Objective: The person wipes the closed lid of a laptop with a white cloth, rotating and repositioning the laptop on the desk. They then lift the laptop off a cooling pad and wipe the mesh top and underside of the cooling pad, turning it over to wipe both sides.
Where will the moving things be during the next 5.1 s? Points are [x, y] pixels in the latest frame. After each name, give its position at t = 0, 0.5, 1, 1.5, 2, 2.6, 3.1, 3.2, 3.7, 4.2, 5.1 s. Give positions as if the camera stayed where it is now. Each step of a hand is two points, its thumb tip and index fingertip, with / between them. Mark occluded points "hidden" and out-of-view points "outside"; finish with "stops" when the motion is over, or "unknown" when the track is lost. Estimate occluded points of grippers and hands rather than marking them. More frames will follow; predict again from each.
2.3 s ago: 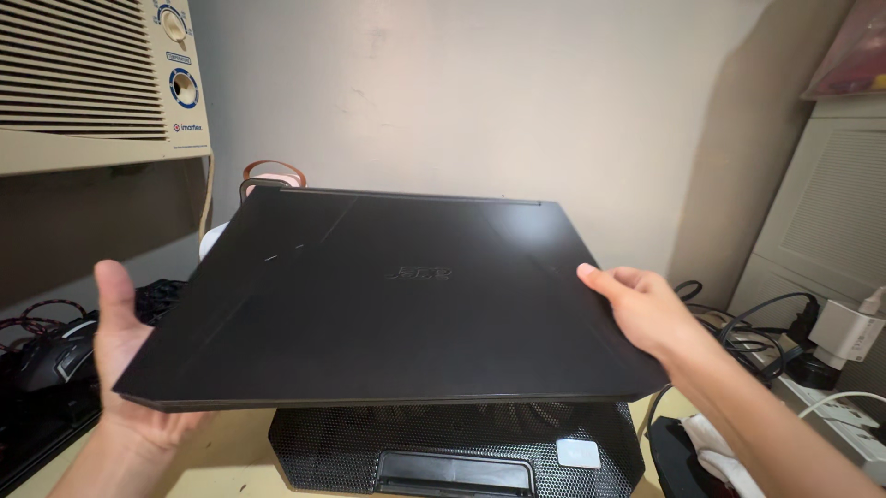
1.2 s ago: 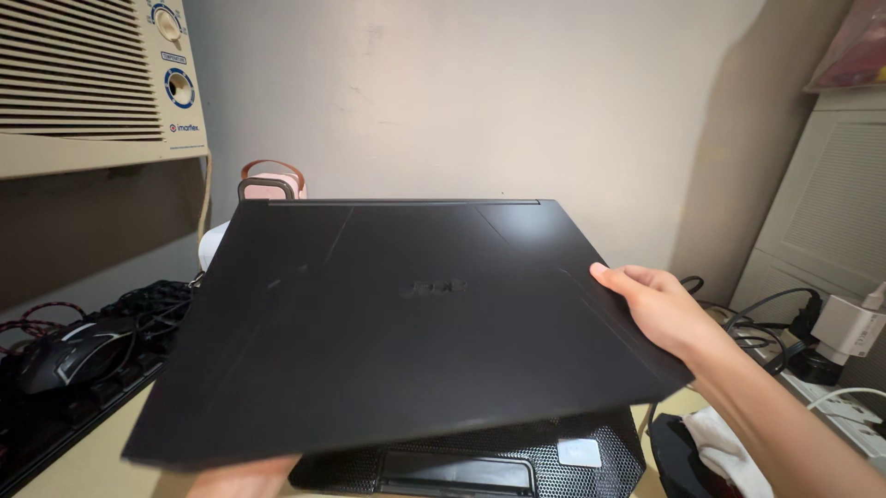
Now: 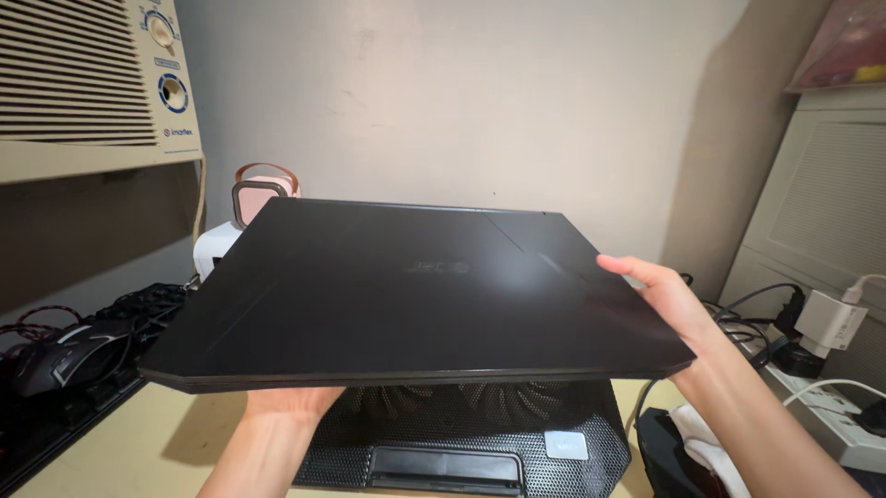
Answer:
black Acer laptop: [429, 277] [438, 265] [421, 273] [409, 277] [443, 286] [454, 324] [445, 338] [444, 341] [442, 346] [446, 350] [440, 354]
left hand: [270, 263]/[313, 234] [275, 254]/[319, 225] [332, 262]/[377, 241] [304, 288]/[347, 264] [230, 248]/[286, 242] [306, 275]/[311, 298] [297, 297]/[303, 294] [299, 299]/[303, 296] [301, 306]/[313, 308] [303, 309]/[312, 309] [294, 258]/[323, 267]
right hand: [607, 260]/[579, 282] [628, 275]/[593, 276] [611, 295]/[575, 291] [583, 260]/[553, 274] [600, 284]/[574, 304] [611, 308]/[599, 341] [594, 314]/[614, 346] [591, 315]/[610, 341] [589, 320]/[622, 363] [597, 323]/[626, 361] [580, 312]/[556, 322]

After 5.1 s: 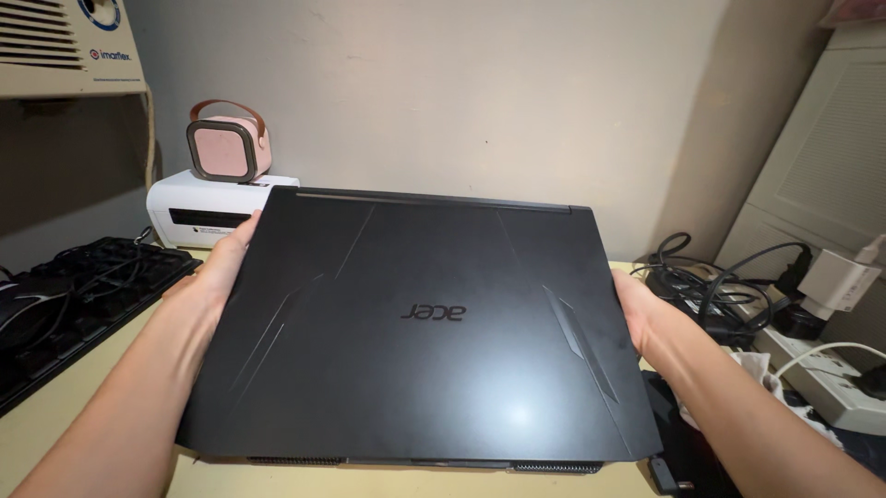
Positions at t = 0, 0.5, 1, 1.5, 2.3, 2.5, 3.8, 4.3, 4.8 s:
black Acer laptop: [429, 317] [432, 316] [437, 316] [435, 325] [431, 328] [430, 331] [436, 345] [431, 366] [414, 353]
black mesh cooling pad with two fans: [426, 465] [426, 465] [426, 465] [426, 465] [426, 465] [426, 465] [439, 471] outside [390, 429]
left hand: [266, 209]/[300, 220] [263, 213]/[300, 227] [281, 218]/[296, 221] [290, 251]/[301, 257] [292, 260]/[307, 273] [295, 265]/[309, 279] [308, 278]/[282, 303] [289, 290]/[255, 290] [296, 320]/[261, 357]
right hand: [578, 275]/[552, 285] [583, 271]/[557, 278] [594, 244]/[609, 272] [578, 258]/[586, 285] [571, 270]/[592, 290] [569, 275]/[593, 293] [574, 307]/[592, 339] [592, 329]/[622, 348] [582, 344]/[595, 379]

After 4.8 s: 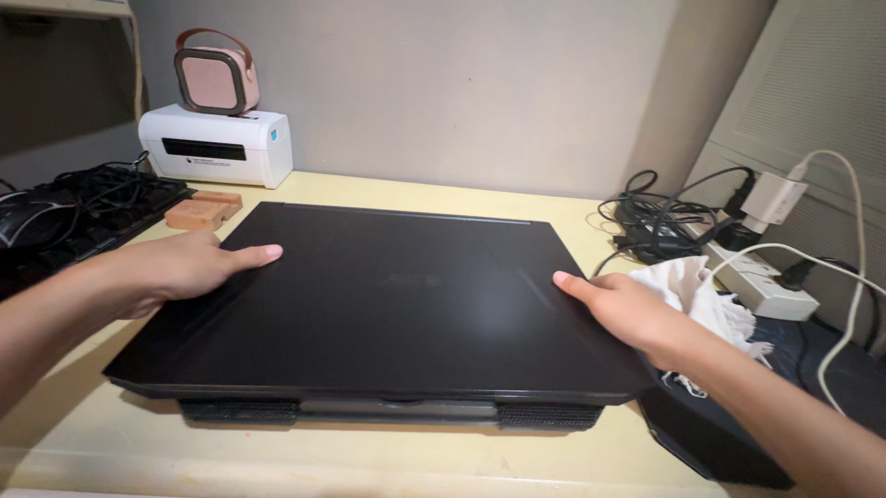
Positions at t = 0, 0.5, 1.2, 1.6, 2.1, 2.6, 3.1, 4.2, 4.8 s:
black Acer laptop: [397, 286] [389, 311] [405, 228] [402, 171] [402, 171] [399, 180] [397, 188] [395, 197] [395, 199]
left hand: [278, 252]/[245, 290] [254, 268]/[188, 306] [258, 184]/[238, 218] [285, 145]/[229, 165] [304, 154]/[264, 177] [309, 163]/[265, 183] [312, 169]/[271, 188] [308, 174]/[269, 191] [311, 177]/[266, 188]
right hand: [562, 277]/[574, 313] [566, 300]/[605, 359] [581, 211]/[598, 260] [551, 163]/[564, 199] [521, 166]/[533, 194] [510, 178]/[519, 205] [504, 189]/[513, 217] [499, 189]/[522, 224] [496, 188]/[529, 224]

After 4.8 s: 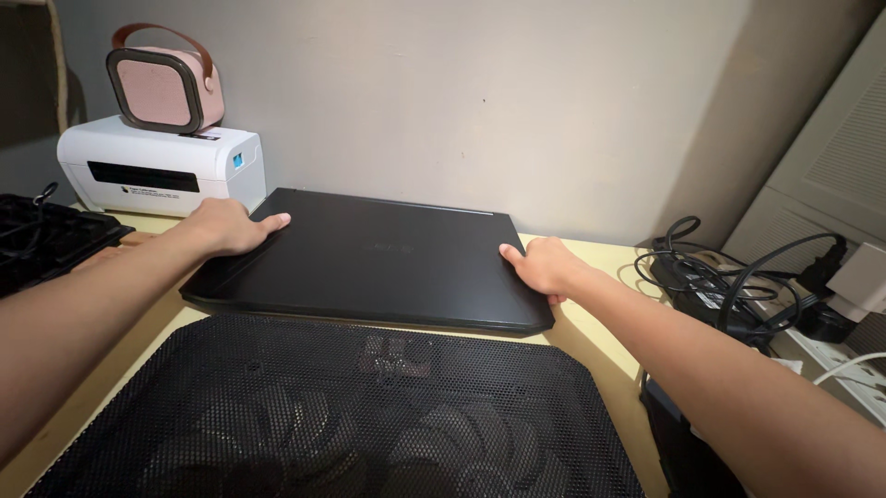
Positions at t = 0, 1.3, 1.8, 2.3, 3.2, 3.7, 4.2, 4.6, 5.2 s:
black mesh cooling pad with two fans: [371, 432] [371, 432] [371, 432] [381, 431] [387, 408] [387, 404] [419, 359] [436, 341] [436, 341]
white frayed cloth: [786, 371] [786, 371] [786, 371] [783, 461] [803, 365] [784, 362] [719, 377] [697, 340] [637, 316]
left hand: [287, 219]/[235, 229] [291, 210]/[249, 223] [266, 283]/[192, 317] [225, 339]/[183, 367] [210, 303]/[194, 317] [200, 303]/[196, 343] [194, 220]/[231, 236] [219, 198]/[238, 208] [199, 205]/[222, 208]
right hand: [503, 244]/[541, 288] [503, 241]/[536, 272] [571, 351]/[610, 389] [688, 377]/[686, 369] [823, 321]/[846, 277] [799, 321]/[804, 278] [728, 326]/[689, 314] [704, 330]/[677, 300] [633, 374]/[690, 284]

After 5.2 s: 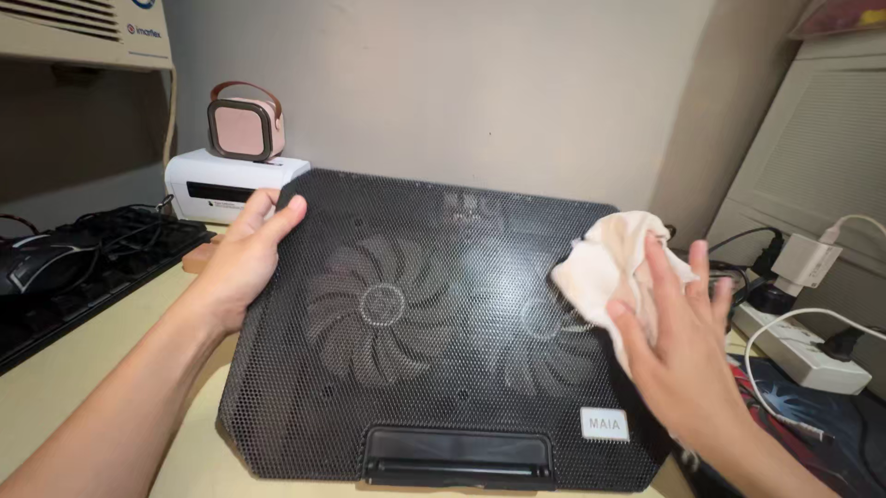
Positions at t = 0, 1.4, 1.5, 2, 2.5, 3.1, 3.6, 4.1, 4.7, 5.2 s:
white frayed cloth: [616, 277] [302, 224] [283, 237] [424, 370] [499, 423] [632, 449] [463, 457] [517, 453] [536, 457] [476, 443]
left hand: [295, 198]/[306, 202] [239, 186]/[294, 197] [219, 185]/[292, 196] [300, 211]/[304, 215] [316, 219]/[304, 211] [316, 227]/[304, 216] [318, 229]/[306, 217] [322, 231]/[308, 218] [317, 225]/[305, 214] [317, 225]/[306, 213]
right hand: [614, 314]/[651, 247] [303, 252]/[304, 172] [273, 282]/[269, 197] [464, 418]/[429, 336] [555, 440]/[508, 417] [588, 494]/[566, 461] outside/[433, 456] [513, 496]/[504, 485] [516, 488]/[503, 485] [430, 482]/[432, 462]

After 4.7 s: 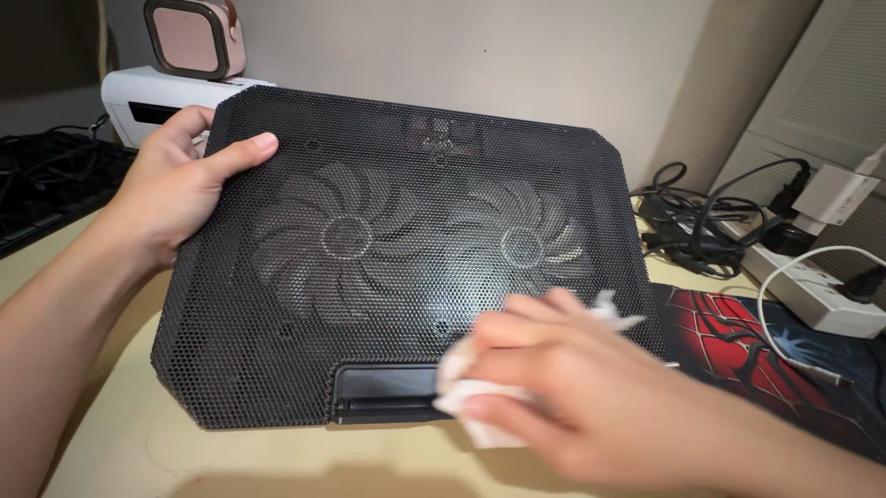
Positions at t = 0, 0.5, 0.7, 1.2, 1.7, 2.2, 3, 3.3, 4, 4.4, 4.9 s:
white frayed cloth: [498, 387] [436, 373] [412, 376] [536, 384] [438, 380] [483, 385] [515, 379] [439, 381] [499, 370] [422, 373] [506, 371]
right hand: [479, 419]/[467, 416] [388, 415]/[391, 394] [338, 416]/[354, 401] [498, 407]/[509, 401] [389, 432]/[391, 410] [443, 418]/[446, 403] [484, 410]/[486, 394] [360, 421]/[366, 397] [462, 404]/[455, 387] [396, 439]/[379, 394] [518, 406]/[469, 372]

